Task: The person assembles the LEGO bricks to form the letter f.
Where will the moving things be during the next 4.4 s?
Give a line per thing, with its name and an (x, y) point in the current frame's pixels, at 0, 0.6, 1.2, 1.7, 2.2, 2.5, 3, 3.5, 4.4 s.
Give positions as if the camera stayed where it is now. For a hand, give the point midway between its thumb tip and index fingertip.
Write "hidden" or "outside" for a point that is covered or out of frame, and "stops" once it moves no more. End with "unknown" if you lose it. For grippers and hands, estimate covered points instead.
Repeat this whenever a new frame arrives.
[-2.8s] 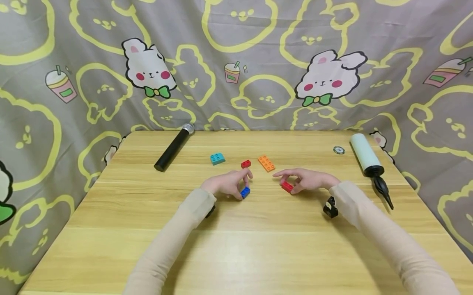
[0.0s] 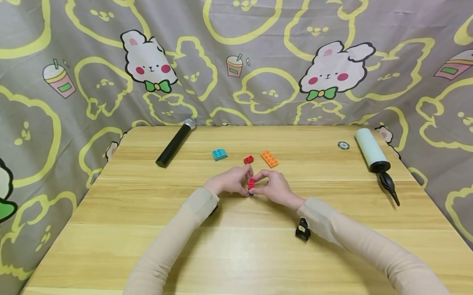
flat orange LEGO plate: (269, 159) (269, 159) (269, 159) (269, 159) (269, 160) (271, 165) (267, 170) (256, 181) (254, 182)
right hand: (252, 188) (250, 189) (259, 182) (273, 161) (274, 162) (274, 168) (271, 172) (259, 182) (256, 184)

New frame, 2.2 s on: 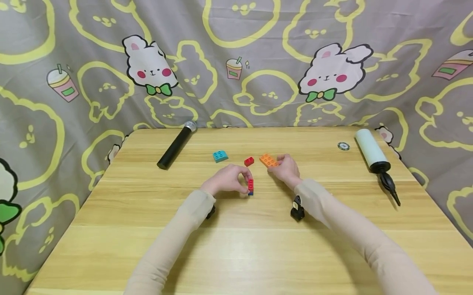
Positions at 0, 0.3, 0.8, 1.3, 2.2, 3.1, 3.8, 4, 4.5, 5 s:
flat orange LEGO plate: (269, 161) (270, 165) (266, 170) (256, 182) (253, 183) (254, 183) (255, 182) (256, 183) (260, 183) (260, 183)
left hand: (249, 187) (250, 188) (249, 188) (251, 187) (250, 188) (253, 186) (254, 183) (251, 171) (251, 164) (252, 163)
right hand: (274, 164) (274, 169) (271, 173) (258, 183) (256, 185) (257, 185) (258, 185) stops

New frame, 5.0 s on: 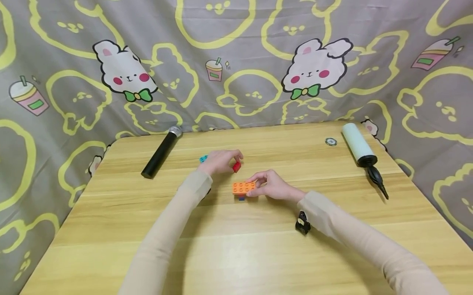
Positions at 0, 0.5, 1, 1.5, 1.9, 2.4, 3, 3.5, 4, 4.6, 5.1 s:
small red LEGO brick: (236, 166) (231, 168) (231, 169) (237, 182) (238, 184) stops
left hand: (239, 166) (232, 170) (232, 172) (238, 185) (240, 187) (241, 187) (241, 187) (241, 188) (232, 179) (205, 162) (205, 162)

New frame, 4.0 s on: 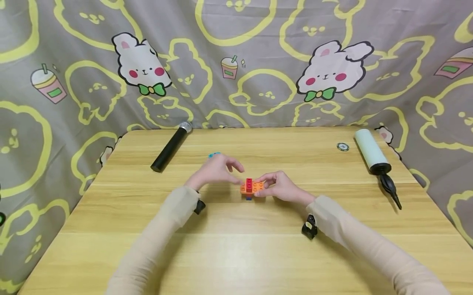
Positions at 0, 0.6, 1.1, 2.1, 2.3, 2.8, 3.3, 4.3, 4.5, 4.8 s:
teal curved LEGO brick: (213, 155) (217, 158) (218, 158) (252, 170) (255, 174) (256, 179) stops
left hand: (242, 178) (215, 160) (215, 160) (248, 172) (251, 177) (252, 182) (252, 182) (253, 183) (252, 185) (246, 188)

